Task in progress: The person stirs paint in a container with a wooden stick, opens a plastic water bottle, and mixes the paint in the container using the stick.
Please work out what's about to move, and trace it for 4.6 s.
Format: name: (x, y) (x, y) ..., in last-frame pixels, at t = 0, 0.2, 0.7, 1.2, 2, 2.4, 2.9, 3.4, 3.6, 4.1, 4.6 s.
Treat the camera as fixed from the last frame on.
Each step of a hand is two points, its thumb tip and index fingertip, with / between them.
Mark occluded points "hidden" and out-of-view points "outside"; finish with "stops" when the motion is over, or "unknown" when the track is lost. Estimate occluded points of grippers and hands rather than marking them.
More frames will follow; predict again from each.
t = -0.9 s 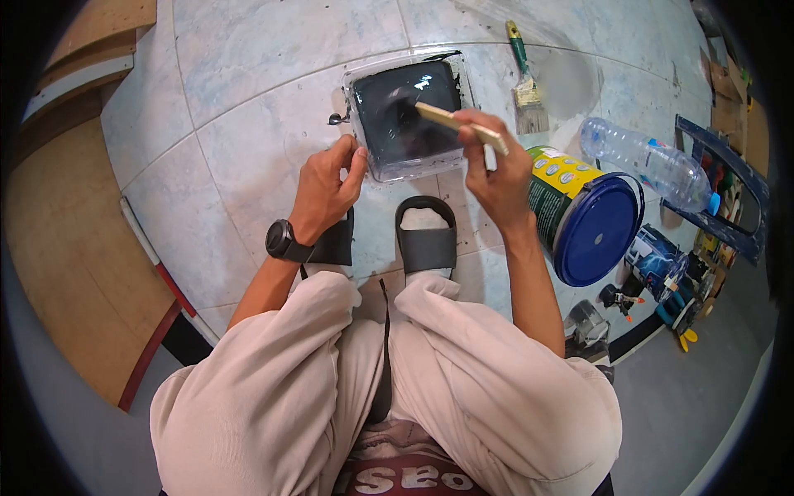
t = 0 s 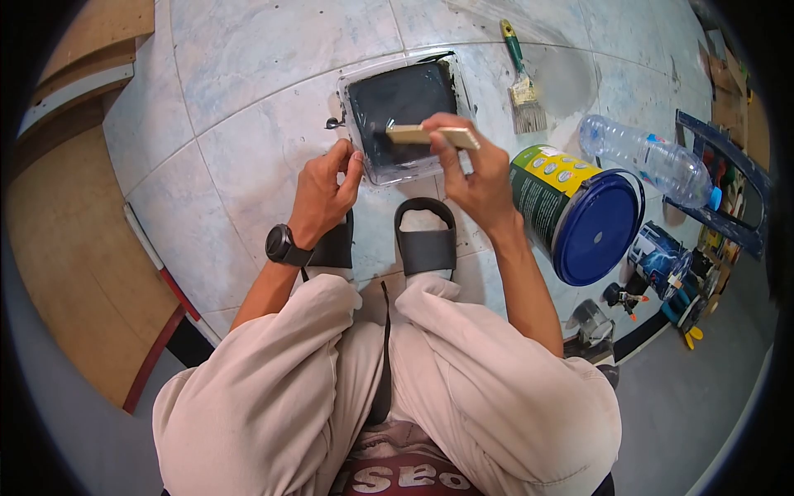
wooden stirring stick: (424, 135) (451, 100) (426, 153) (468, 149) (464, 121) (468, 124) (471, 127) (513, 136) (514, 107) (495, 139) (486, 126)
clear square plastic container of dark paint: (404, 117) (404, 117) (404, 117) (404, 117) (406, 116) (410, 112) (414, 117) (399, 117) (399, 119) (390, 128) (393, 136)
left hand: (360, 156)/(351, 165) (360, 155)/(350, 164) (361, 155)/(351, 165) (361, 156)/(352, 163) (372, 159)/(357, 140) (371, 147)/(354, 122) (371, 138)/(370, 106) (331, 154)/(346, 105) (327, 156)/(344, 109) (324, 157)/(345, 110) (330, 166)/(350, 110)
right hand: (428, 143)/(427, 132) (456, 112)/(454, 94) (425, 158)/(427, 146) (474, 148)/(474, 142) (500, 121)/(486, 114) (506, 126)/(492, 118) (511, 132)/(496, 124) (554, 151)/(537, 134) (527, 120)/(525, 106) (519, 149)/(510, 135) (509, 132)/(499, 116)

